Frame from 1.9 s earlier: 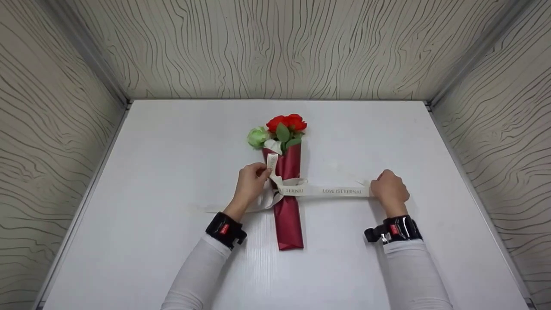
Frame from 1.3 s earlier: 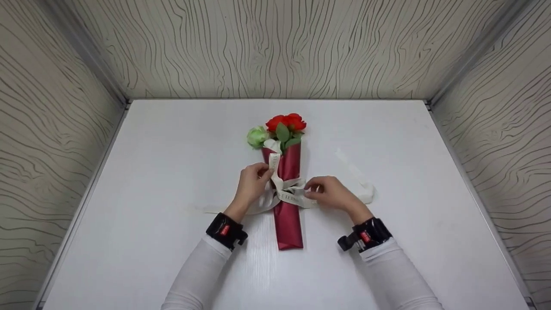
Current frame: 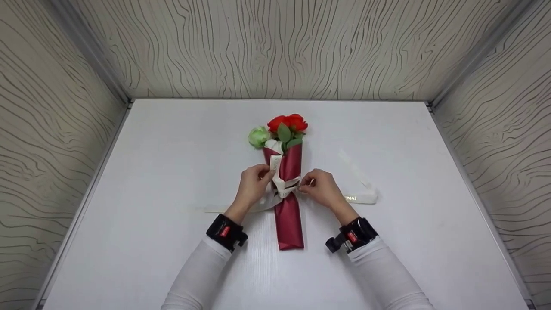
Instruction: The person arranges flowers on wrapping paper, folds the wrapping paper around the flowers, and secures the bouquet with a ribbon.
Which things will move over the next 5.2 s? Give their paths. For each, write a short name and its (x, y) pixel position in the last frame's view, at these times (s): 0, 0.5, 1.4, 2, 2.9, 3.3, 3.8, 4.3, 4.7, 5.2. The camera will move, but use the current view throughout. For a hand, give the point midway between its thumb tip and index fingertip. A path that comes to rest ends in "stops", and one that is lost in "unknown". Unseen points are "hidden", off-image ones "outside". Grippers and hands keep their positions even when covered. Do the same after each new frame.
left hand: (281, 179) (283, 179) (288, 187) (289, 193) (289, 198) (290, 177) (292, 179) (287, 178) (283, 179) (275, 175)
right hand: (307, 195) (303, 187) (304, 185) (302, 183) (302, 185) (301, 185) (302, 186) (319, 189) (322, 211) (323, 187)

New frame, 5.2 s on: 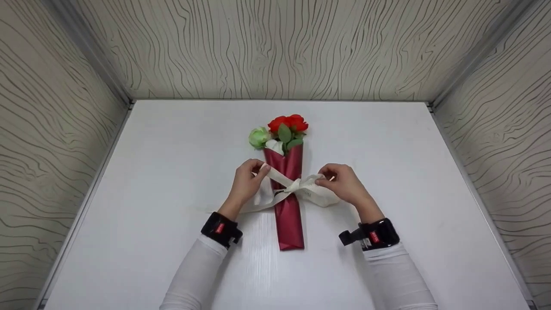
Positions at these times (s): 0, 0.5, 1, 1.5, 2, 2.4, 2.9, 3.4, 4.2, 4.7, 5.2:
cream printed ribbon: (294, 186) (294, 181) (296, 181) (296, 182) (295, 182) (294, 182) (288, 174) (288, 178) (283, 184) (279, 179) (280, 180)
flower bouquet in red wrapping paper: (287, 177) (286, 176) (286, 177) (286, 177) (286, 177) (286, 177) (283, 167) (284, 168) (278, 173) (277, 168) (277, 168)
left hand: (275, 175) (264, 174) (257, 178) (256, 177) (255, 176) (251, 176) (242, 178) (234, 181) (226, 183) (223, 184) (220, 186)
right hand: (323, 188) (320, 172) (326, 172) (324, 172) (327, 173) (327, 169) (330, 172) (337, 190) (330, 175) (334, 176) (336, 184)

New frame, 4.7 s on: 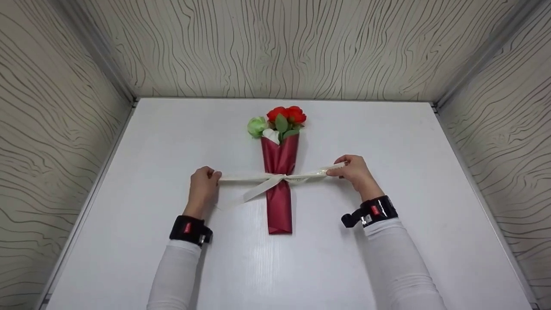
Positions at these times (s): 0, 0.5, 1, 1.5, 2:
cream printed ribbon: (282, 177) (282, 178) (284, 188) (285, 188) hidden
left hand: (225, 182) (222, 184) (222, 193) (223, 191) unknown
right hand: (337, 176) (339, 183) (343, 196) (345, 190) unknown

